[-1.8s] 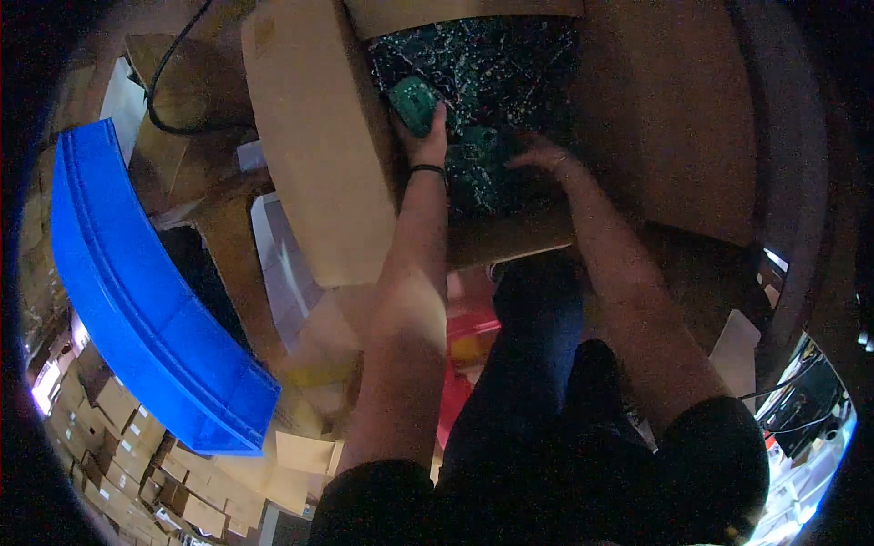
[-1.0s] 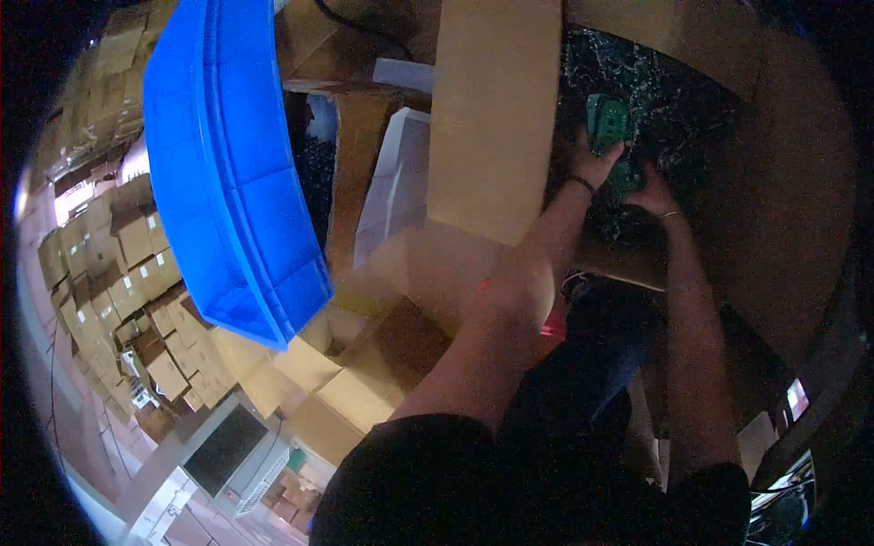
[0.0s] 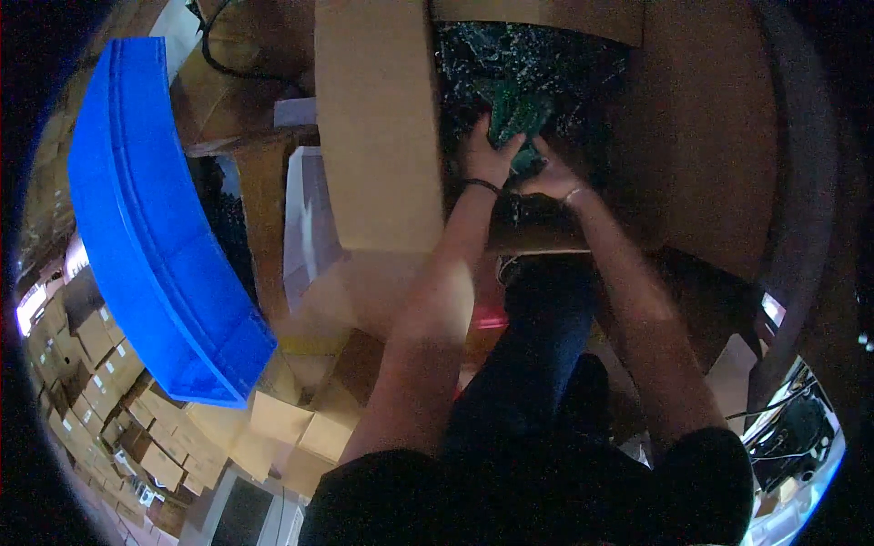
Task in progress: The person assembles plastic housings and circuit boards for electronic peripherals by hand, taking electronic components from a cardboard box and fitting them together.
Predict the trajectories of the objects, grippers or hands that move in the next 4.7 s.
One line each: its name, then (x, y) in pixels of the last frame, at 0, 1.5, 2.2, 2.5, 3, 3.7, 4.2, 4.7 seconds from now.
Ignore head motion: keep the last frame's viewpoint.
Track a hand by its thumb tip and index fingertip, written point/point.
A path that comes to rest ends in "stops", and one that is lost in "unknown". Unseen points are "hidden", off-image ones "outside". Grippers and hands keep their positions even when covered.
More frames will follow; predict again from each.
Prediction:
bunch of green circuit boards: (519, 120) (689, 279) outside outside (761, 486) (758, 455) (760, 478) (760, 478)
left hand: (525, 138)/(489, 109) (681, 227)/(649, 73) unknown
right hand: (512, 192)/(525, 132) (550, 343)/(637, 202) outside/(737, 537) outside/(746, 536) (759, 477)/(770, 464) (761, 460)/(759, 431) (766, 426)/(776, 419) (744, 459)/(746, 459)

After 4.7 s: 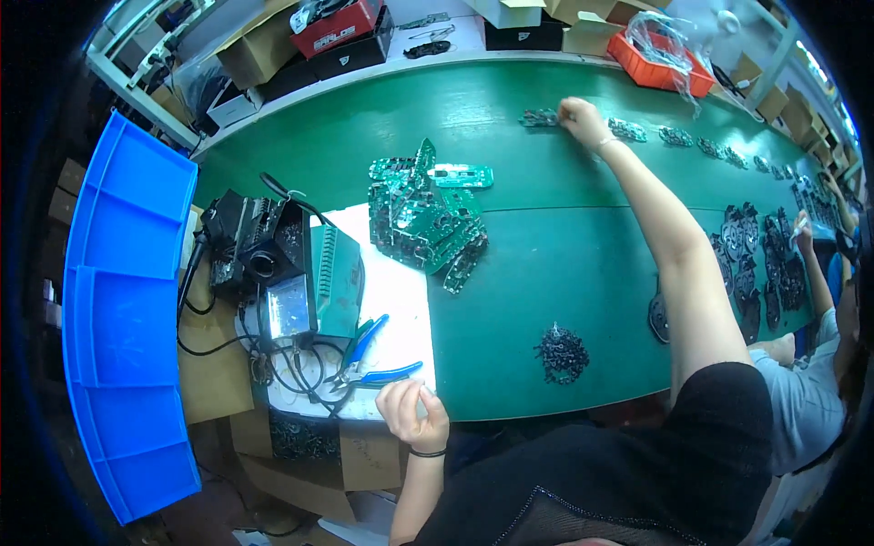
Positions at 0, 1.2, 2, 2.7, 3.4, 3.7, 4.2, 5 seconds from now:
bunch of green circuit boards: (426, 218) (426, 218) (426, 218) (426, 218) (426, 218) (426, 218) (426, 218) (438, 237)
green circuit board: (462, 176) (444, 159) (536, 118) stops
green circuit board: hidden hidden (391, 173) (420, 136) stops
green circuit board: hidden hidden hidden hidden hidden (383, 152) (396, 131) (419, 126)
green circuit board: hidden hidden hidden (379, 126) (378, 142) (333, 158) (352, 147) (352, 147)
left hand: (423, 388)/(421, 382) (431, 387)/(425, 380) (434, 389)/(429, 383) (422, 202)/(384, 172) (444, 248)/(398, 206) (447, 373)/(441, 355) (429, 386)/(425, 372) (461, 266)/(415, 242)
right hand: (567, 116)/(565, 113) (454, 145)/(440, 137) (402, 165)/(400, 156) (384, 104)/(383, 103) (395, 130)/(397, 127) (346, 144)/(356, 135) (395, 141)/(400, 112) (402, 221)/(398, 211)

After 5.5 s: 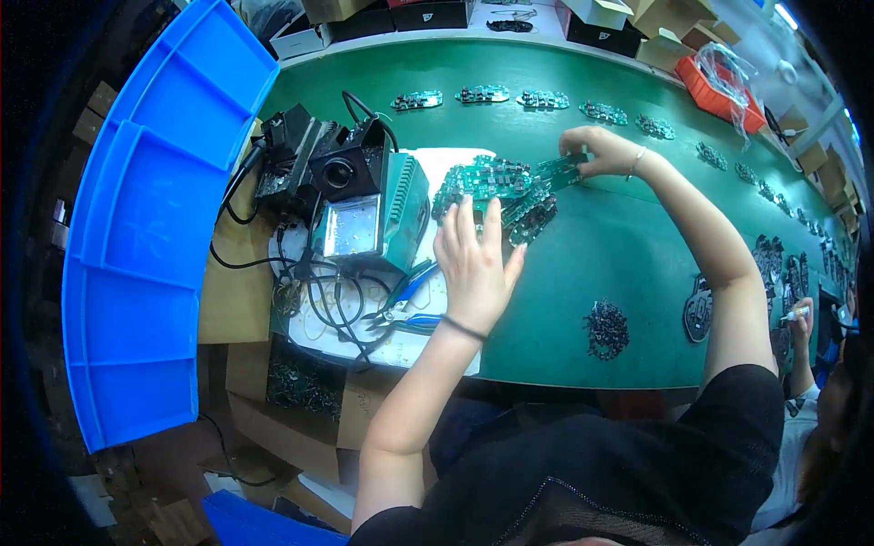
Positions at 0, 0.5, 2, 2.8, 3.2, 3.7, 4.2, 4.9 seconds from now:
green circuit board: (544, 100) (544, 100) (557, 96) (627, 148) hidden hidden hidden hidden
green circuit board: (557, 172) (375, 83) (372, 92) (372, 92) hidden hidden hidden hidden
left hand: (515, 250)/(490, 206) (472, 344)/(472, 328) (481, 343)/(482, 331) (464, 326)/(468, 318) (610, 447)/(620, 447) (572, 500)/(576, 495) (558, 508)/(575, 501) (557, 512)/(573, 505)
right hand: (581, 172)/(567, 154) (404, 81)/(396, 75) (557, 109)/(558, 84) (596, 482)/(598, 466) (590, 544)/outside (536, 522)/(526, 515) (531, 490)/(526, 511) (569, 460)/(570, 486)

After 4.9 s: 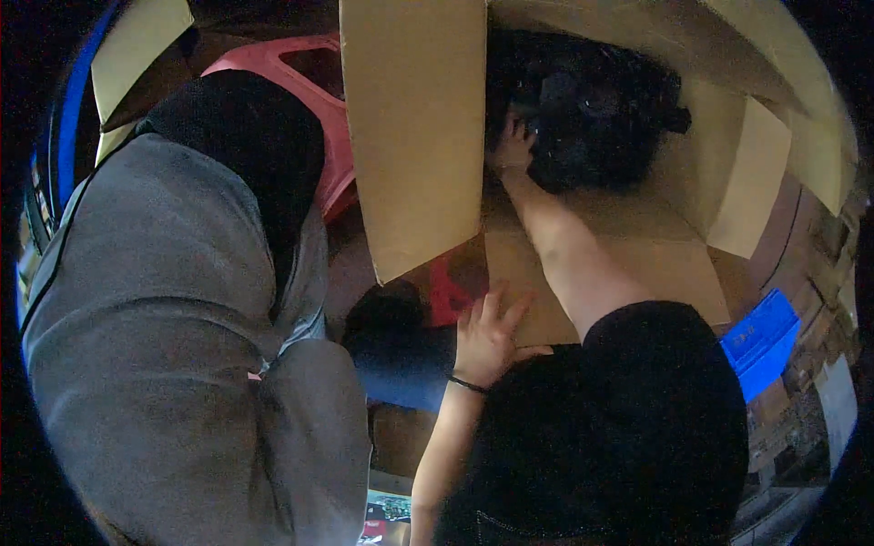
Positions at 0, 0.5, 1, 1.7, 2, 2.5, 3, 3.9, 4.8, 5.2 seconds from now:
small stack of black plastic housings: hidden hidden hidden hidden hidden hidden (639, 80) (646, 94) (526, 386) (351, 514)
left hand: (543, 351)/(528, 295) (541, 350)/(524, 296) (539, 353)/(523, 295) (538, 358)/(518, 299) (553, 354)/(530, 296) (552, 352)/(527, 299) (552, 351)/(525, 300) (559, 341)/(529, 291) (525, 482)/(441, 389) (353, 522)/(336, 503)
right hand: (482, 154)/(512, 108) (502, 162)/(516, 117) (586, 146)/(622, 142) (609, 114)/(660, 96) (633, 117)/(665, 85) (642, 105)/(661, 95) (622, 109)/(656, 89) (667, 128)/(658, 111) (564, 343)/(545, 339) (340, 503)/(337, 512)

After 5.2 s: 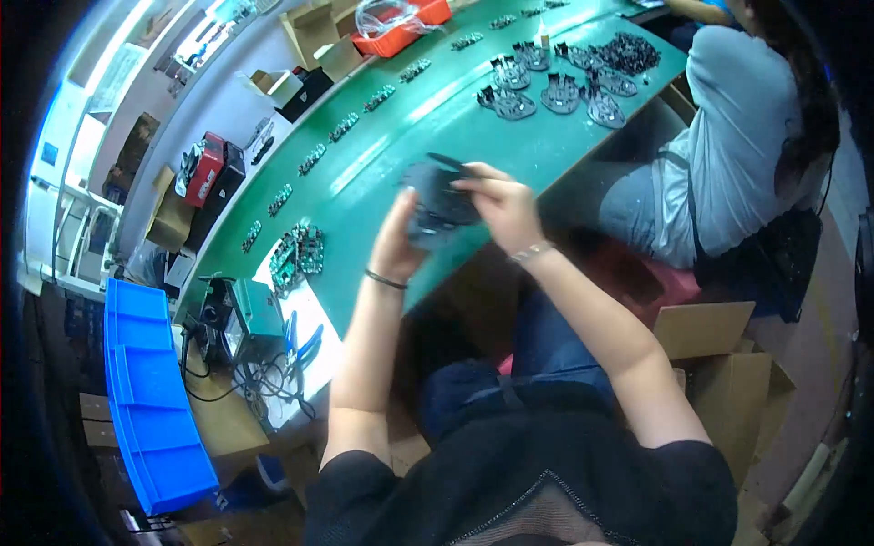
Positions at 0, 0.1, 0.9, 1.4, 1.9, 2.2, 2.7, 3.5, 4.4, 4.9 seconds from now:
small stack of black plastic housings: (440, 198) (390, 190) (358, 238) stops
large bunch of black plastic housings: hidden hidden hidden hidden hidden hidden (670, 413) (693, 420) (354, 203) (365, 193)
left hand: (410, 189)/(437, 181) (367, 182)/(384, 174) (547, 247)/(552, 236) (621, 414)/(629, 400) (622, 399)/(632, 389) (620, 399)/(633, 389) (613, 395)/(621, 384) (674, 367)/(675, 357) (309, 200)/(324, 195) (302, 205)/(313, 204)
right hand: (482, 196)/(462, 183) (425, 185)/(407, 178) (733, 368)/(733, 367) (646, 424)/(654, 423) (670, 392)/(696, 381) (684, 398)/(695, 378) (671, 409)/(684, 394) (711, 445)/(716, 412) (371, 188)/(345, 186) (392, 197)/(333, 184)

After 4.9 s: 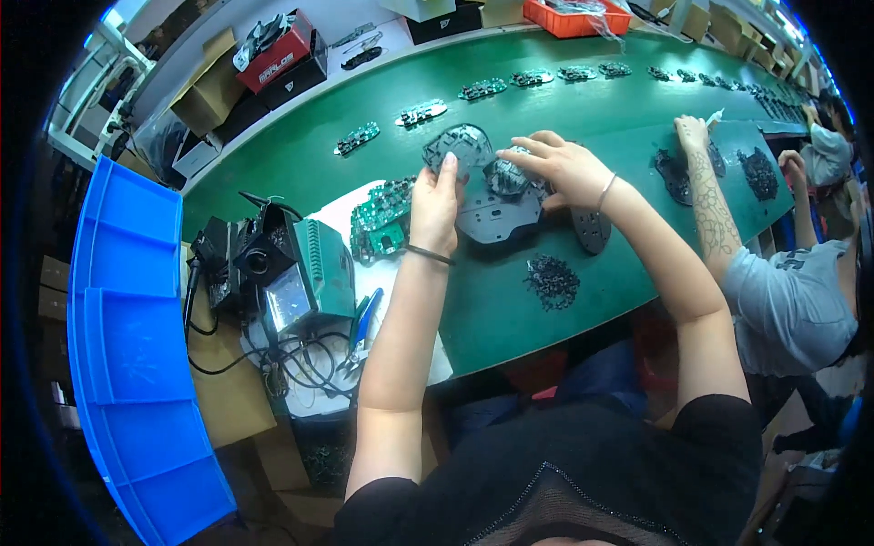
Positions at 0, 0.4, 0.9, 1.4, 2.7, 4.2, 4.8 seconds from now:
black plastic mouse base: (459, 147) (461, 205) (454, 317) (461, 324) (494, 313) (489, 318) (649, 223)
left hand: (449, 155)/(456, 159) (428, 213)/(441, 198) (456, 323)/(461, 304) (459, 334)/(458, 315) (508, 334)/(497, 307) (509, 350)/(496, 319) (519, 326)/(513, 307)
right hand: (551, 201)/(501, 153) (526, 195)/(502, 154) (540, 269)/(538, 265) (522, 269)/(522, 264) (526, 325)/(528, 320) (509, 331)/(505, 291) (651, 213)/(652, 197)

